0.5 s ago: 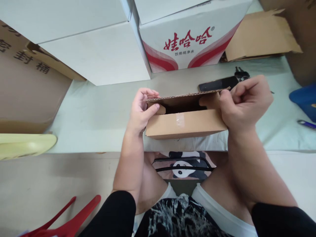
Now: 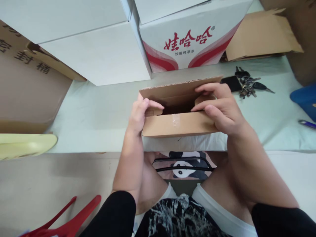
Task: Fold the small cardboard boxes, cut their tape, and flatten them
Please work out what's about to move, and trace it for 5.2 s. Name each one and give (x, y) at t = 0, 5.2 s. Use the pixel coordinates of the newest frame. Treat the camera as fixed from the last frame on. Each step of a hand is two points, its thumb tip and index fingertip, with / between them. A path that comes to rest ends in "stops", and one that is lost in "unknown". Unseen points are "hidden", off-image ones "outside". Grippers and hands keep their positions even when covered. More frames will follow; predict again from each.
small brown cardboard box: (181, 111) (138, 145)
right hand: (204, 106)/(192, 113) (185, 115)/(177, 111)

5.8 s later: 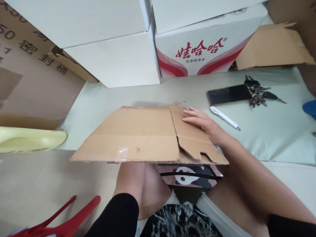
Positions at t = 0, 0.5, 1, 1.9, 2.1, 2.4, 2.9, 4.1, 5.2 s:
small brown cardboard box: (148, 135) (187, 82) (203, 72) outside outside (292, 38) (274, 46) stops
right hand: (188, 132)/(181, 120) (204, 111)/(201, 105) (232, 92)/(217, 92) outside outside (313, 71)/(303, 66) outside/(306, 70) (183, 124)/(180, 120) (95, 91)/(90, 89)

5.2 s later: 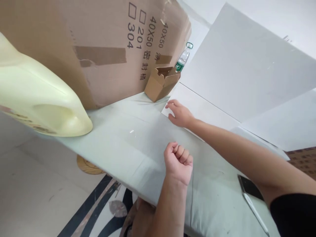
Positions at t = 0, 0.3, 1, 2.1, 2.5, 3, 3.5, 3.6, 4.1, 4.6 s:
small brown cardboard box: (162, 83) (159, 84) (159, 111) (279, 205) (286, 204) (301, 211) (297, 211) (295, 210) (291, 209) (275, 203)
left hand: (177, 144)/(171, 156) (174, 144)/(168, 157) (181, 154)/(166, 169) (260, 178)/(247, 162) (277, 183)/(252, 175) (295, 198)/(266, 189) (303, 218)/(280, 219) (306, 220)/(280, 219) (277, 200)/(259, 178) (270, 188)/(248, 177)
right hand: (169, 114)/(163, 108) (155, 84)/(154, 82) (188, 132)/(181, 130) (310, 217)/(304, 210) (309, 210)/(309, 211) outside (297, 212)/(291, 196) (290, 211)/(286, 196) outside (297, 215)/(280, 206)

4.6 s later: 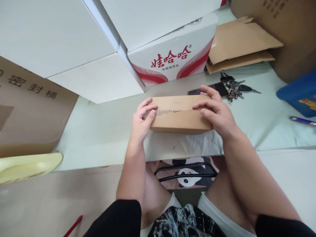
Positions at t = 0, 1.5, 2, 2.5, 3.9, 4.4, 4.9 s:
small brown cardboard box: (180, 114) (174, 124) (174, 121) (176, 119) (181, 114) (182, 115) (188, 119)
white pen-shaped craft knife: hidden hidden hidden hidden hidden (234, 108) (228, 119)
left hand: (157, 111)/(157, 109) (141, 109)/(145, 107) unknown
right hand: (196, 111)/(193, 109) (200, 101)/(190, 101) (198, 109)/(194, 99) (202, 108)/(199, 96) unknown

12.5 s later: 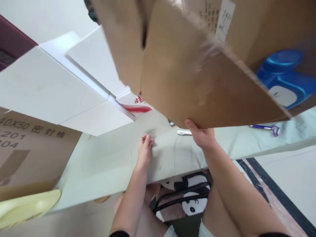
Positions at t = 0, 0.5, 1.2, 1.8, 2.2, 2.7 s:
small brown cardboard box: (190, 69) (237, 63) (196, 78) stops
left hand: (150, 134)/(148, 137) (199, 108)/(199, 112) (181, 89)/(181, 88) (154, 131)/(149, 136) (136, 143)/(131, 151) (105, 159)/(109, 162)
right hand: (185, 119)/(184, 109) (215, 97)/(217, 95) (197, 103)/(193, 100) (190, 111)/(187, 112) (162, 138)/(162, 136) (164, 144)/(166, 140)

